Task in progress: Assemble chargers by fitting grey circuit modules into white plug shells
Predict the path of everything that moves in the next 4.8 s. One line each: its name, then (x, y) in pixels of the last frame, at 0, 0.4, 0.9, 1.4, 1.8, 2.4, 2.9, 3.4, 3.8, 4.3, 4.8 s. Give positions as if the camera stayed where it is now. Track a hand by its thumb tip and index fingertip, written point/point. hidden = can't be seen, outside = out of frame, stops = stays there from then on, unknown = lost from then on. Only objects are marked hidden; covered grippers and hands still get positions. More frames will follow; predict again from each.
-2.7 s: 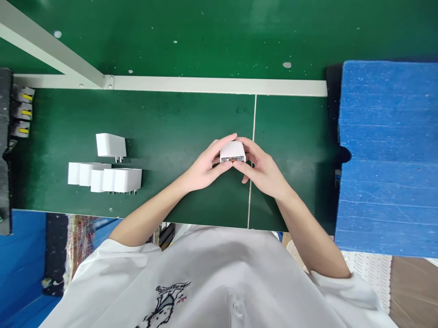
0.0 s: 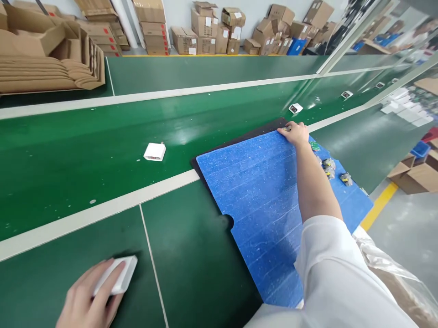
white plug shell: (118, 275) (154, 241) (120, 282) (114, 290) (90, 288) (96, 301) (96, 303) (101, 303) (90, 316) (108, 320) (91, 316)
grey circuit module: hidden (258, 187) (250, 213) (249, 222) (82, 318) (100, 310) (100, 314) (107, 309) (109, 319) (126, 306) (108, 304)
grey circuit module: hidden (258, 179) (249, 202) stops
left hand: (119, 286)/(127, 263) (151, 247)/(162, 234) (113, 296)/(124, 278) (109, 299)/(110, 284) (98, 289)/(78, 276) (115, 293)/(108, 269) (116, 294)/(110, 270) (118, 291)/(115, 270) (102, 296)/(101, 286) (122, 312)/(126, 284) (106, 327)/(112, 278)
right hand: (278, 130)/(285, 126) (247, 191)/(249, 177) (250, 224)/(246, 207) (248, 231)/(246, 215) outside/(97, 296) outside/(116, 294) outside/(114, 299) outside/(115, 300) outside/(106, 313) outside/(117, 278) (92, 320)/(115, 279)

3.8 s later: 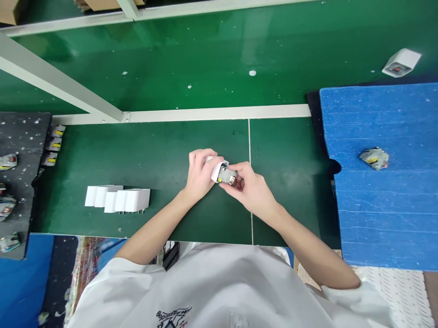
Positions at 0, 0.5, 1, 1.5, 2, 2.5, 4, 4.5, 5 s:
white plug shell: (217, 169) (228, 177) (227, 166) (223, 171) (222, 172) (221, 172) (371, 65) stops
white plug shell: (91, 195) (91, 195) (91, 195) (91, 195) (91, 195) (91, 195) hidden (232, 157) (236, 161)
grey circuit module: (374, 159) (374, 159) (374, 159) (374, 159) (374, 159) (374, 159) (358, 156) (254, 163) (249, 166)
left hand: (222, 164)/(222, 158) (232, 179)/(236, 166) (230, 179)/(231, 156) (222, 175)/(233, 163) (219, 178)/(232, 166) (223, 175)/(231, 163) unknown
right hand: (220, 184)/(226, 173) (217, 186)/(226, 161) (227, 169)/(230, 159) (230, 179)/(223, 161) (231, 181)/(224, 166) (229, 178)/(225, 164) (338, 161)/(351, 151) (254, 161)/(257, 159) (248, 164)/(246, 163)

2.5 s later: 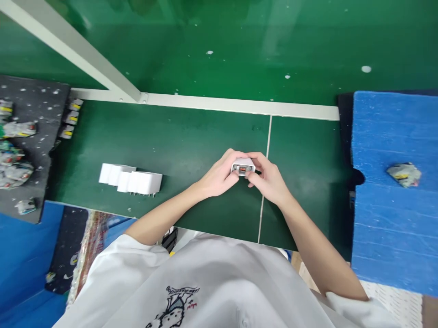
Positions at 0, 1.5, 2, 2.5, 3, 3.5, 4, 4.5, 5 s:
white plug shell: (243, 167) outside stops
white plug shell: (105, 173) hidden (255, 154) (262, 159) (263, 166) (272, 179) (267, 156) (260, 164) (260, 163)
grey circuit module: (404, 175) (419, 175) (286, 165) (275, 166) (281, 172) (268, 179) (266, 161) (259, 168) (259, 167)
right hand: (244, 174)/(241, 159) (370, 172)/(384, 163) (279, 160)/(280, 158) (269, 162)/(265, 161) (273, 160)/(279, 162) (263, 172)/(258, 162) (262, 163)/(268, 148) (259, 172)/(257, 155) (260, 171)/(260, 155)

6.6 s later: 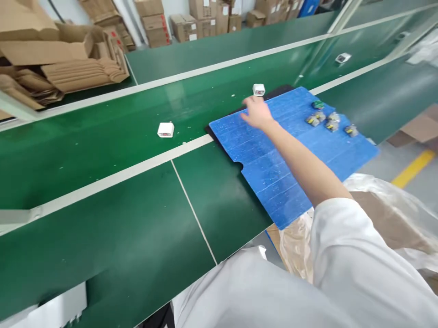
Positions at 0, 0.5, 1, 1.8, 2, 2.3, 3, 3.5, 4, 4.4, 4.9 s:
white plug shell: hidden hidden (95, 231) (171, 200) (172, 200) (175, 202) (179, 203) stops
grey circuit module: (313, 120) (312, 121) (258, 130) (168, 199) (168, 202) (171, 201) stops
right hand: (242, 115)/(242, 104) (304, 125)/(320, 119) (253, 130)/(260, 126) (172, 198)/(171, 190) (173, 201)/(171, 188) (178, 201)/(175, 188) (180, 200)/(177, 190) (177, 197)/(179, 189) (177, 196)/(180, 188) (181, 202)/(177, 192) (180, 202)/(176, 192)

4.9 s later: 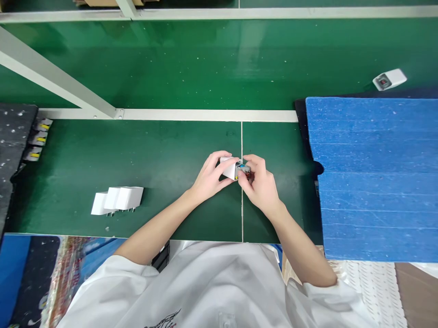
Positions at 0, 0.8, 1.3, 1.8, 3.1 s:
white plug shell: (229, 169) (231, 169) (238, 171) (232, 165) (231, 170)
grey circuit module: (243, 170) (243, 169) (238, 173) (232, 169) (233, 175)
left hand: (233, 173)/(240, 160) (234, 175)/(241, 162) (238, 186)/(243, 157) (229, 170)/(237, 156) (228, 173)/(239, 165)
right hand: (240, 171)/(242, 158) (236, 171)/(240, 159) (236, 171)/(231, 161) (235, 172)/(236, 156) (237, 178)/(231, 163)

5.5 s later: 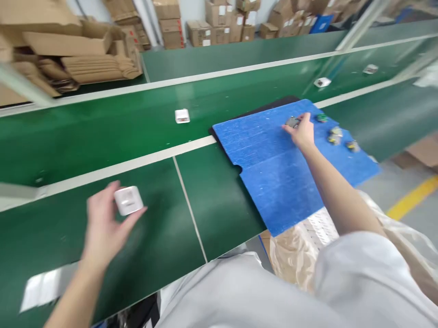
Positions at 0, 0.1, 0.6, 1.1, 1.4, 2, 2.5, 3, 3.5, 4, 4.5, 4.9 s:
white plug shell: (128, 200) (155, 193) (160, 198) (164, 197) (166, 198) (165, 200) (165, 201) (164, 199) (164, 200) (163, 199) (167, 203) (166, 194)
grey circuit module: (293, 122) (264, 138) (177, 195) (180, 195) (181, 194) (175, 195) (176, 196) (176, 194) (177, 194) (175, 194) (175, 203) (174, 197)
left hand: (149, 203)/(130, 180) (164, 199)/(152, 184) (173, 199)/(168, 186) (175, 199)/(173, 186) (176, 200)/(177, 185) (179, 209)/(177, 185) (178, 208)/(178, 185) (179, 207)/(178, 184) (178, 209)/(178, 185) (178, 208)/(177, 185) (179, 214)/(180, 187) (173, 204)/(176, 183)
right hand: (279, 125)/(291, 122) (247, 139)/(261, 133) (173, 200)/(175, 191) (177, 200)/(178, 192) (178, 199)/(178, 190) (171, 191)/(179, 190) (172, 188)/(180, 189) (172, 187)/(181, 187) (173, 187)/(182, 187) (171, 193)/(180, 189) (171, 193)/(177, 182) (169, 198)/(177, 184)

